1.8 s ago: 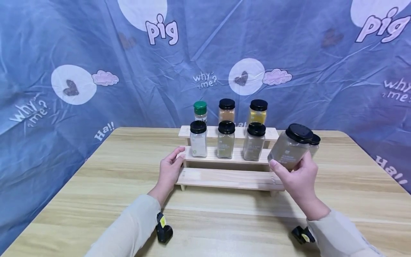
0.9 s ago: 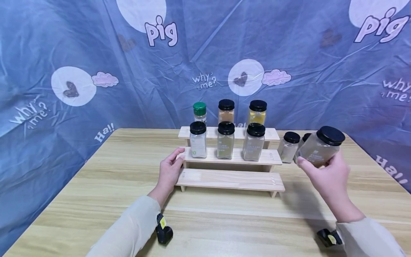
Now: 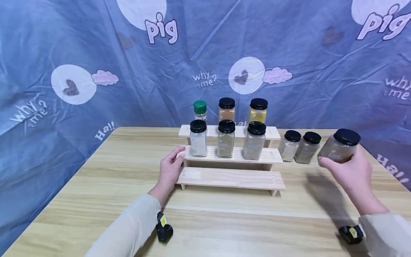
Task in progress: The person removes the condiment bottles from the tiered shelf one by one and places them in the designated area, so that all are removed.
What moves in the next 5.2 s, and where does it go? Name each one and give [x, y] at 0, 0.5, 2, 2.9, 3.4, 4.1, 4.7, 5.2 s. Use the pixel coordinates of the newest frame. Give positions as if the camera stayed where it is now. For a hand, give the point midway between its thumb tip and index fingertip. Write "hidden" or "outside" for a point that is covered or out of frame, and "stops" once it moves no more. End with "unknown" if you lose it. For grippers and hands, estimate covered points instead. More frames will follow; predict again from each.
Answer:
black-lidded jar of dark olive spice: [338, 149] [337, 148] [331, 148] [327, 148] stops
right hand: [336, 154] [337, 152] [328, 154] [323, 156] [342, 150] [341, 133] [318, 134] [292, 138]

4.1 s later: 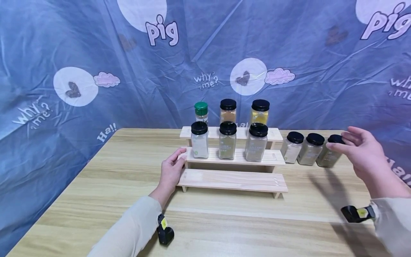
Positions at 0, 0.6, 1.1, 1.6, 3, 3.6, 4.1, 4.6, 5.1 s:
black-lidded jar of grey-beige spice: [256, 143] [256, 143] [256, 143] [256, 143] [256, 142] [257, 142] [259, 142] [266, 141] [277, 139]
right hand: [345, 134] [321, 135] [295, 140] [277, 144] [260, 146] [260, 146] [263, 146] [269, 145] [279, 143]

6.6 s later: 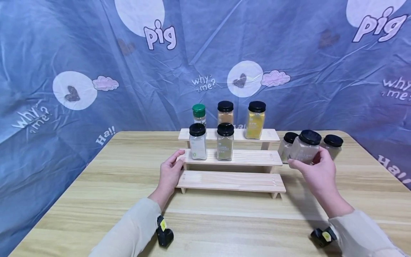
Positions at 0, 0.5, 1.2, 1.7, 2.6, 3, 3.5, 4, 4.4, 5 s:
black-lidded jar of grey-beige spice: [304, 149] [302, 155] [296, 158] [293, 161] stops
right hand: [305, 155] [304, 160] [297, 166] [297, 168] [300, 162] [307, 143] [297, 130] [272, 134] [257, 138] [243, 144]

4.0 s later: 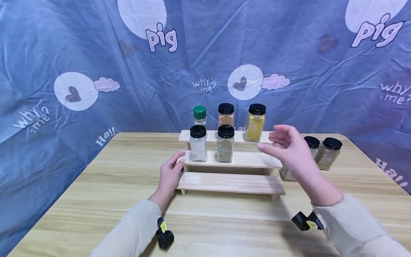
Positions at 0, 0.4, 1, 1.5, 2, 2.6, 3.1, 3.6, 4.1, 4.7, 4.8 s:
black-lidded jar of olive-green spice: [225, 143] [225, 143] [225, 143] [225, 143] [225, 143] [225, 143] [225, 143] [227, 142] [232, 139] [245, 139] [248, 139]
right hand: [272, 136] [257, 140] [243, 146] [233, 147] [229, 149] [227, 149] [228, 149] [229, 147] [234, 144] [247, 145] [250, 145]

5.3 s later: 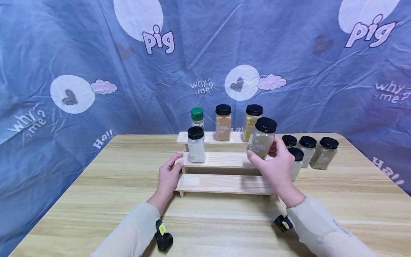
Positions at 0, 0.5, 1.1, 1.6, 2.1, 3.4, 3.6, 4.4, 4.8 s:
black-lidded jar of olive-green spice: [261, 140] [274, 141] [297, 143] [320, 146] [322, 152] [313, 163] stops
right hand: [262, 146] [276, 149] [300, 152] [319, 154] [325, 161] [317, 170] [316, 171] stops

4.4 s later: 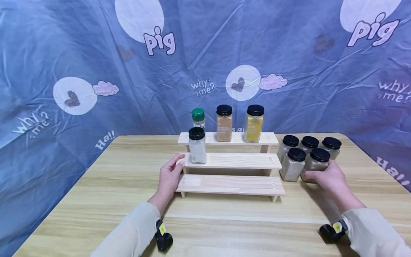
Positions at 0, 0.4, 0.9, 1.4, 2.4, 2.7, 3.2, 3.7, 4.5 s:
right hand: [316, 173] [316, 171] [325, 151] [325, 136] [276, 141] [263, 140] [244, 142] [227, 141] [211, 141]

